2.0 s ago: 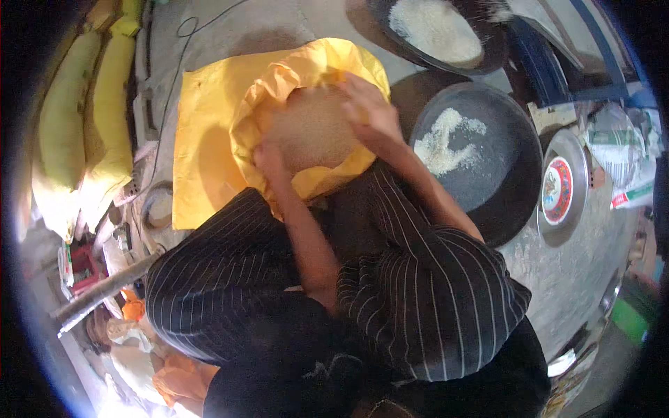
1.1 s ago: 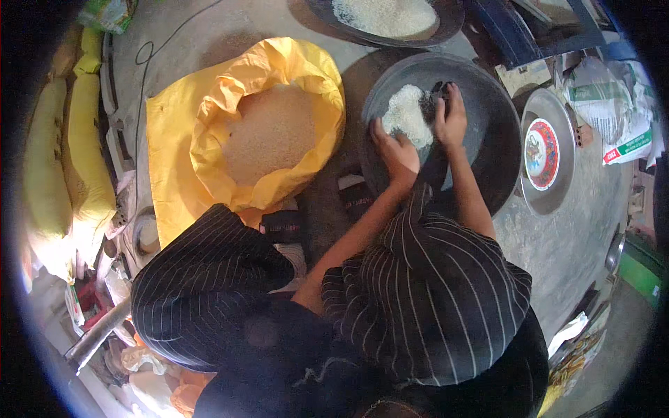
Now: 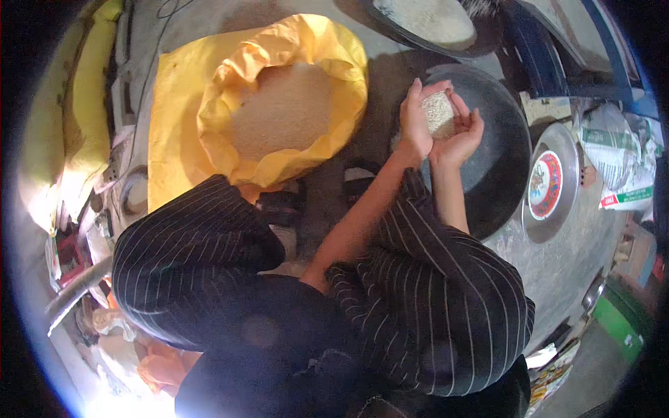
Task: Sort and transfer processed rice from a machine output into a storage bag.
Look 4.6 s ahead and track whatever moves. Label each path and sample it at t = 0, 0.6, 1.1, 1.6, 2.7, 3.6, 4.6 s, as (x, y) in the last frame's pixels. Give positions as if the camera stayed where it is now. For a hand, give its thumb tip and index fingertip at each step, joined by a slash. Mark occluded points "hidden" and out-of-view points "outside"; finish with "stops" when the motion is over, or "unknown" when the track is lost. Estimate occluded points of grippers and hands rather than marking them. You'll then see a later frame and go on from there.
black plastic basin: (465, 149) (465, 149) (465, 149) (481, 80) (248, 72) (209, 71) outside
left hand: (415, 81)/(445, 84) (243, 113)/(246, 110) (406, 94)/(394, 79) (341, 75)/(365, 64) (327, 100)/(342, 78) (299, 99)/(320, 68) (301, 99)/(321, 82)
right hand: (475, 112)/(451, 94) (396, 85)/(399, 74) (500, 221)/(507, 222) (572, 176)/(573, 162) (139, 119)/(154, 117) (117, 106)/(121, 101) unknown

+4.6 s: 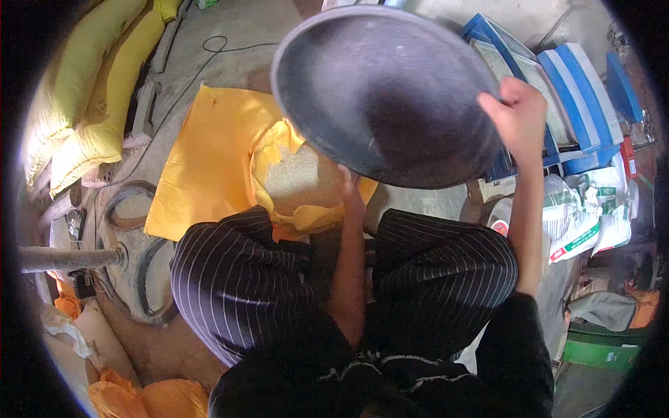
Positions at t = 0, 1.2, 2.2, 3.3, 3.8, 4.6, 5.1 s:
yellow woven sack: (251, 167) (266, 162) (253, 150) (244, 98) (242, 105) (317, 151) (306, 156)
black plastic basin: (387, 99) (441, 193) stops
left hand: (338, 167)/(347, 159) (269, 174)/(245, 181) (239, 128)/(233, 123) (141, 125)/(134, 132) (279, 179)/(290, 149) (377, 235)/(376, 231) (295, 163)/(301, 139)
right hand: (484, 96)/(513, 109) (459, 154)/(461, 156) (327, 114)/(330, 117) (370, 41)/(368, 53) (329, 45)/(325, 28) (353, 90)/(350, 95) (356, 168)/(356, 159)

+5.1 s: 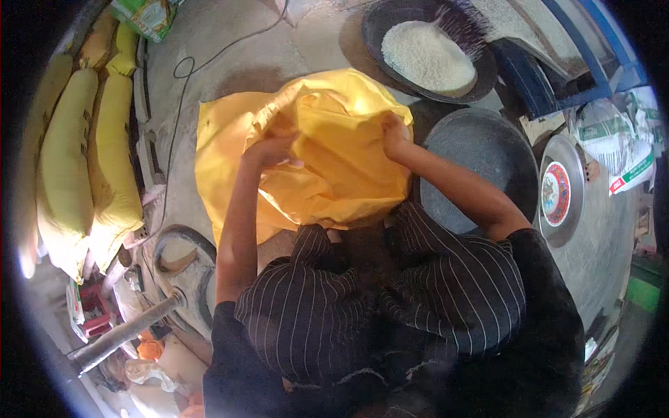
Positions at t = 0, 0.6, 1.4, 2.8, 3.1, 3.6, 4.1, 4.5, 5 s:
yellow woven sack: (308, 155) (315, 151) (346, 152) stops
black plastic basin: (478, 169) (478, 169) (507, 197) (459, 40) (475, 40) (450, 24) (461, 19) (462, 21) (445, 52)
black plastic basin: (429, 50) (429, 50) (429, 50) hidden hidden (450, 93) (447, 99) (472, 151) (474, 188)
left hand: (302, 164)/(301, 133) (333, 195)/(331, 168) (444, 187)/(427, 185) (404, 41)/(399, 43) (425, 49)/(424, 50) (393, 31)/(390, 31) (398, 27)/(393, 30) (396, 34)/(393, 37) (401, 83)/(397, 80)
right hand: (375, 143)/(373, 131) (380, 133)/(380, 130) (543, 229)/(545, 224) (520, 80)/(516, 79) (524, 98)/(513, 98) (473, 102)/(454, 100) (481, 124)/(470, 126) (500, 215)/(492, 219) (509, 244)/(504, 245)

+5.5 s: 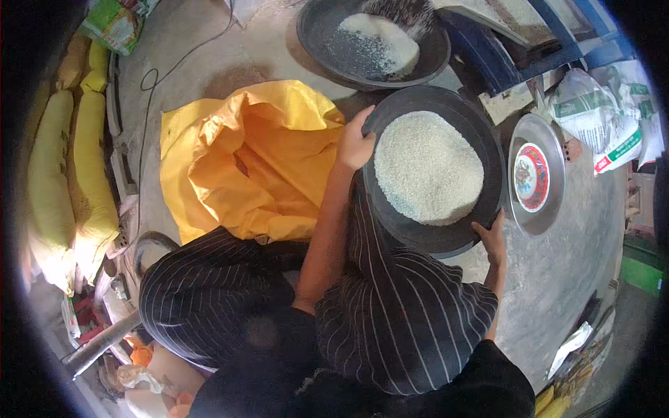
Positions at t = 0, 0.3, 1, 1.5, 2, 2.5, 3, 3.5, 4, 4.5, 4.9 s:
left hand: (373, 130)/(369, 107) (366, 127)/(367, 103) (386, 123)/(413, 128) (283, 131)/(304, 118) (274, 136)/(274, 128) (374, 127)/(382, 124) (380, 109)/(408, 120) (247, 144)/(267, 132) (318, 124)/(311, 113) (388, 113)/(401, 112) (389, 109)/(413, 117)
right hand: (475, 223)/(496, 201) (464, 138)/(460, 134) (438, 143)/(418, 132) (351, 117)/(323, 125) (432, 102)/(412, 101) (428, 138)/(414, 129) (440, 132)/(421, 122) (315, 116)/(292, 121) (452, 109)/(441, 105) (425, 123)/(413, 116) (440, 132)/(421, 120)

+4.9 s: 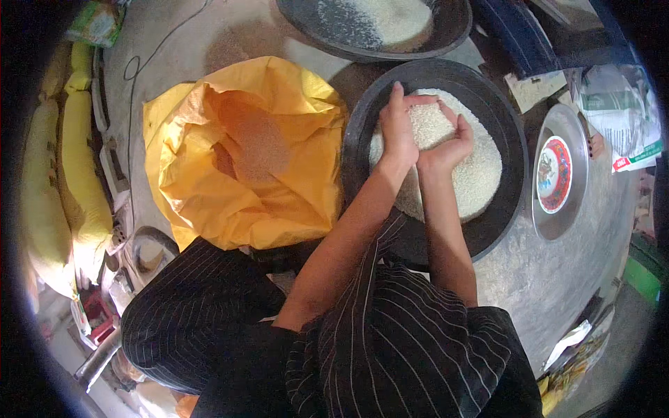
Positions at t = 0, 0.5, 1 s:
left hand: (397, 87)/(428, 98) (225, 142)/(239, 125) (335, 113)/(346, 105)
right hand: (461, 119)/(438, 102) (260, 121)/(246, 126) (495, 106)/(481, 97)

